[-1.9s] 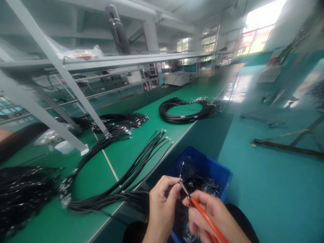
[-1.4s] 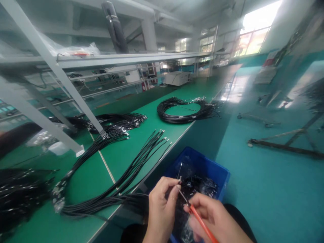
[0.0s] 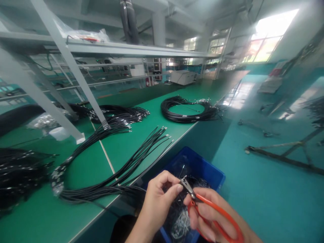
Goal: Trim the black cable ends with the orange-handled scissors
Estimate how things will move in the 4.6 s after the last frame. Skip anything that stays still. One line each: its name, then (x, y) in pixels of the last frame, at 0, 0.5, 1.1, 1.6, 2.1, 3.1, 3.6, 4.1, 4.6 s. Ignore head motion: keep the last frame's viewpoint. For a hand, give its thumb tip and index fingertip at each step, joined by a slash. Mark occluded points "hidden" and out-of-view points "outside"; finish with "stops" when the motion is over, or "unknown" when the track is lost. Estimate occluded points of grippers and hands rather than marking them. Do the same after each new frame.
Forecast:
orange-handled scissors: (202, 202) (204, 209) (222, 188) (226, 190) (220, 193) (204, 197) (205, 194) (203, 191) (202, 190)
black cable: hidden hidden (132, 175) (150, 189) (149, 195) (139, 193) (138, 193) (136, 192) (139, 193)
left hand: (181, 185)/(180, 189) (180, 184)/(178, 189) (153, 163)/(156, 160) (197, 185)/(201, 189) (197, 194)/(198, 201) (186, 187)/(184, 195) (178, 185)/(177, 190) (177, 191)/(180, 182) (184, 196)/(182, 202)
right hand: (196, 205)/(186, 203) (189, 215)/(189, 207) (205, 184)/(203, 176) (210, 179)/(213, 171) (204, 182)/(208, 174) (188, 186)/(192, 180) (190, 185)/(193, 179) (189, 183)/(191, 178) (185, 179)/(193, 172)

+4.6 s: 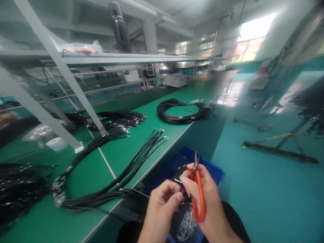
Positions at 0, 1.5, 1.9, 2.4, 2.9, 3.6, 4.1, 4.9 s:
orange-handled scissors: (198, 184) (191, 203) (191, 202) (192, 201) (192, 209) (201, 189) (199, 200) (208, 194)
black cable: (141, 193) (140, 188) (141, 188) (141, 187) (143, 188) (146, 190) (140, 190) (148, 198)
left hand: (184, 192)/(182, 197) (177, 184)/(181, 188) (178, 184)/(181, 187) (177, 182)/(180, 186) (178, 180)/(180, 183) (183, 187)/(185, 192) (179, 185)/(178, 190) (187, 202)/(187, 203)
right hand: (183, 175)/(190, 168) (176, 201)/(176, 199) (176, 200)/(177, 198) (179, 201)/(181, 201) (181, 216)/(184, 209) (186, 183)/(193, 174) (195, 203)/(186, 203) (194, 195)/(192, 186)

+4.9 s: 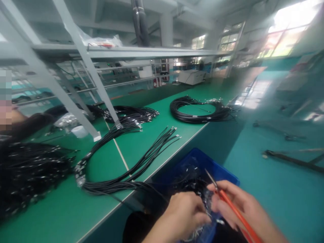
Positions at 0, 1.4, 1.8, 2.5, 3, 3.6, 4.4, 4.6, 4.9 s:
orange-handled scissors: (228, 202) (241, 194) (235, 194) (223, 193) (215, 187) (217, 195) (205, 213) (204, 206) (204, 205)
black cable: hidden (166, 191) (163, 192) (156, 188) (145, 184) (151, 187) (147, 184) (150, 183) (152, 183)
left hand: (199, 205)/(199, 206) (216, 196)/(216, 200) (213, 195)/(210, 198) (201, 188)/(198, 192) (184, 181)/(190, 182) (193, 188)/(190, 191) (185, 178)/(184, 180) (189, 183)/(188, 184) (189, 184)/(191, 186)
right hand: (211, 200)/(208, 190) (221, 183)/(225, 174) (217, 183)/(217, 175) (208, 187)/(207, 178) (204, 181)/(205, 175) (202, 183)/(206, 172) (193, 217)/(191, 201) (188, 208)/(187, 203) (186, 199)/(187, 198)

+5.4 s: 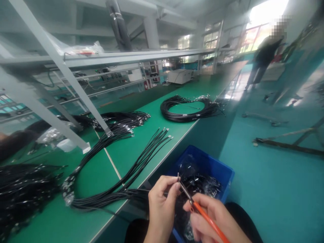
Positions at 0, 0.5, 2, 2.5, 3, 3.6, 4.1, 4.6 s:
orange-handled scissors: (199, 209) (197, 205) (204, 204) (213, 206) (221, 198) (230, 189) (223, 188) (211, 191)
black cable: hidden hidden hidden hidden (125, 178) (157, 195) (156, 199) (147, 193)
left hand: (179, 184)/(181, 182) (181, 184)/(185, 186) (184, 188)/(181, 193) (176, 185)/(179, 188) (145, 164)/(147, 165) (197, 190)/(202, 194) (199, 196)/(201, 199) (192, 190)/(194, 194)
right hand: (185, 212)/(186, 210) (181, 207)/(184, 205) (195, 204)/(186, 203) (197, 214)/(194, 207) unknown

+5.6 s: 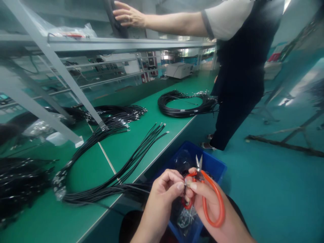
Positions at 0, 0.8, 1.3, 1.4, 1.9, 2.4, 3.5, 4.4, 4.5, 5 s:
orange-handled scissors: (205, 185) (204, 182) (196, 191) (194, 193) (189, 206) (190, 198) (193, 197) (203, 188) (202, 189) (198, 200)
black cable: (142, 190) (141, 190) (141, 191) (140, 191) (134, 187) (139, 184) (140, 184) (147, 186) (145, 187) (135, 188)
left hand: (182, 182)/(182, 188) (186, 187)/(187, 190) (186, 187)/(183, 191) (186, 187)/(183, 192) (174, 177)/(174, 176) (177, 179)/(178, 180) (178, 180)/(179, 182) (183, 186)/(186, 192) (181, 185)/(183, 191) (178, 182)/(174, 186)
right hand: (192, 182)/(191, 173) (190, 177)/(190, 172) (185, 178)/(188, 170) (185, 181)/(187, 173) (177, 215)/(176, 202) (174, 198)/(175, 194) (180, 194)/(179, 197) (185, 179)/(191, 172) (186, 183)/(191, 173) (193, 206)/(185, 201)

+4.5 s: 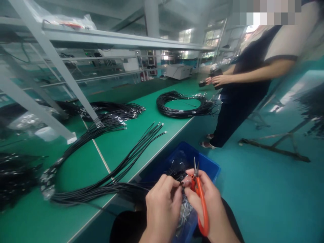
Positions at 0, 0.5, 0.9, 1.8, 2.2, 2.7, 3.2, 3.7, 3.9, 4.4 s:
orange-handled scissors: (199, 190) (195, 201) (194, 197) (208, 185) (211, 185) (216, 186) (222, 186) (218, 188) (215, 187) (201, 184)
black cable: (141, 188) (131, 188) (133, 187) (140, 192) hidden hidden hidden hidden hidden hidden
black cable: hidden hidden hidden hidden (128, 163) (142, 153) (140, 185) (143, 191) (143, 190) (144, 188)
left hand: (178, 186)/(180, 192) (175, 182)/(171, 187) (176, 184)/(172, 187) (175, 189)/(174, 191) (128, 162)/(131, 166) (149, 154)/(149, 149) (195, 186)/(199, 187) (200, 193)/(190, 196) (196, 192)/(187, 197) (189, 186)/(181, 190)
right hand: (183, 184)/(189, 174) (191, 207)/(182, 203) (186, 199)/(179, 198) (194, 181)/(193, 176) unknown

